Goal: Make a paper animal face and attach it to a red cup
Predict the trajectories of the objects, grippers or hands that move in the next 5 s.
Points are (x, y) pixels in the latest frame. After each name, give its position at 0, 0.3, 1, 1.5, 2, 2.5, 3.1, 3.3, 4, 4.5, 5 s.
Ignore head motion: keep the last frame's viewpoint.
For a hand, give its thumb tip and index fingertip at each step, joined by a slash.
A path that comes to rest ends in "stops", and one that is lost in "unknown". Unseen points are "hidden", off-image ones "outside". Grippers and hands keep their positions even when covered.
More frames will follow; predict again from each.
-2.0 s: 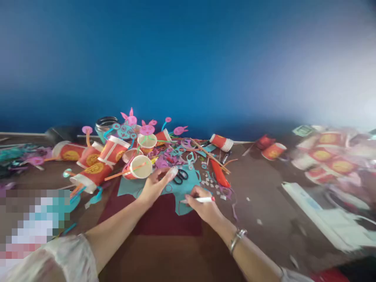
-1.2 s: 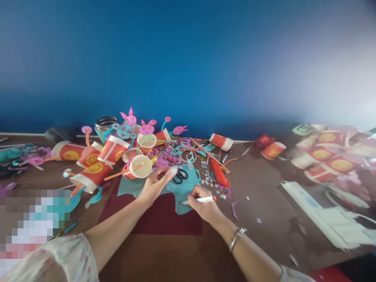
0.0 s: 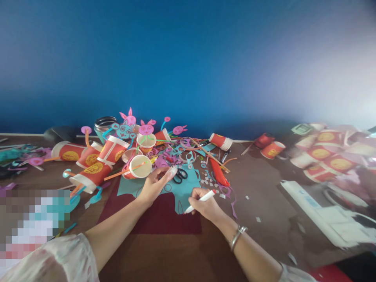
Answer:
right hand: (189, 200)/(195, 204) (192, 196)/(198, 202) (191, 198)/(196, 203) (190, 194)/(196, 201) (190, 190)/(195, 197) (191, 191)/(196, 197) (195, 195)/(199, 199) (195, 197)/(199, 200) (193, 198)/(197, 201) (191, 196)/(196, 201) (192, 193)/(197, 198)

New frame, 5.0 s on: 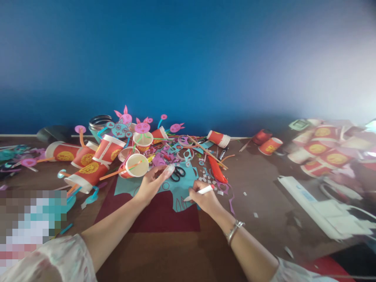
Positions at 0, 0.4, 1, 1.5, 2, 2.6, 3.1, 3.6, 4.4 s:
white marker with red end: (200, 193) (201, 194) (201, 192) (200, 195) (200, 194) (200, 194) (197, 199) stops
right hand: (190, 191)/(195, 196) (192, 195)/(195, 198) (190, 191)/(196, 196) (191, 195)/(195, 198) (190, 194)/(195, 198) (190, 194)/(195, 198) (185, 197)/(191, 200) stops

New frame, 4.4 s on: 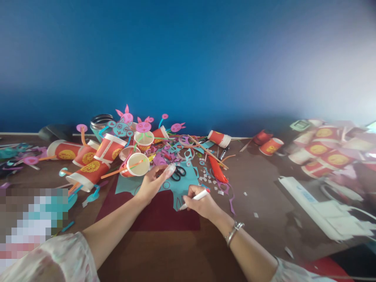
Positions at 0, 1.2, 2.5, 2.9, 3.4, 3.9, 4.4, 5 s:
right hand: (183, 198)/(189, 201) (185, 195)/(192, 200) (185, 194)/(191, 199) (185, 197)/(190, 201) (184, 197)/(190, 201) (184, 197)/(190, 201) (187, 191)/(193, 196) (188, 191)/(194, 196)

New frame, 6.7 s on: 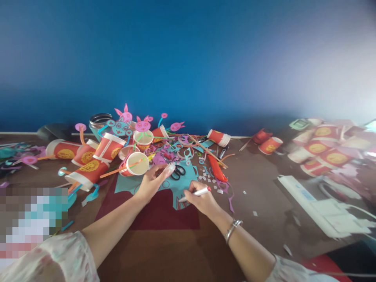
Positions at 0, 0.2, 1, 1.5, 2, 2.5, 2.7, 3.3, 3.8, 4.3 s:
white marker with red end: (196, 194) (199, 190) (209, 180) (204, 181) (202, 180) (192, 184) stops
small white tape roll: (170, 168) (171, 168) (174, 177) (161, 161) (159, 168) stops
left hand: (169, 170)/(168, 166) (169, 171)/(169, 166) (177, 184)/(174, 169) (162, 163)/(157, 157) (159, 168)/(156, 162) stops
right hand: (185, 192)/(191, 197) (189, 185)/(195, 192) (205, 171)/(205, 181) (200, 172)/(193, 176) (196, 171)/(191, 182) (180, 181)/(184, 186) stops

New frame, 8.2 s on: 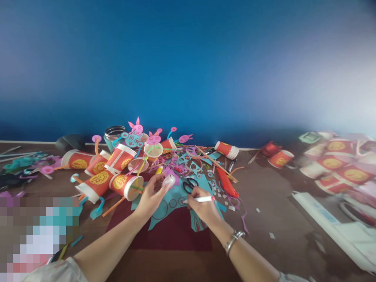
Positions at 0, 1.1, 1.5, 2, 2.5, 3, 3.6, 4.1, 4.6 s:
white marker with red end: (200, 200) (201, 199) (200, 199) (200, 199) (193, 199) stops
right hand: (189, 197)/(192, 202) (189, 196)/(193, 202) (189, 197)/(193, 202) (189, 197)/(193, 202) (180, 195)/(186, 200) (179, 197)/(184, 203) stops

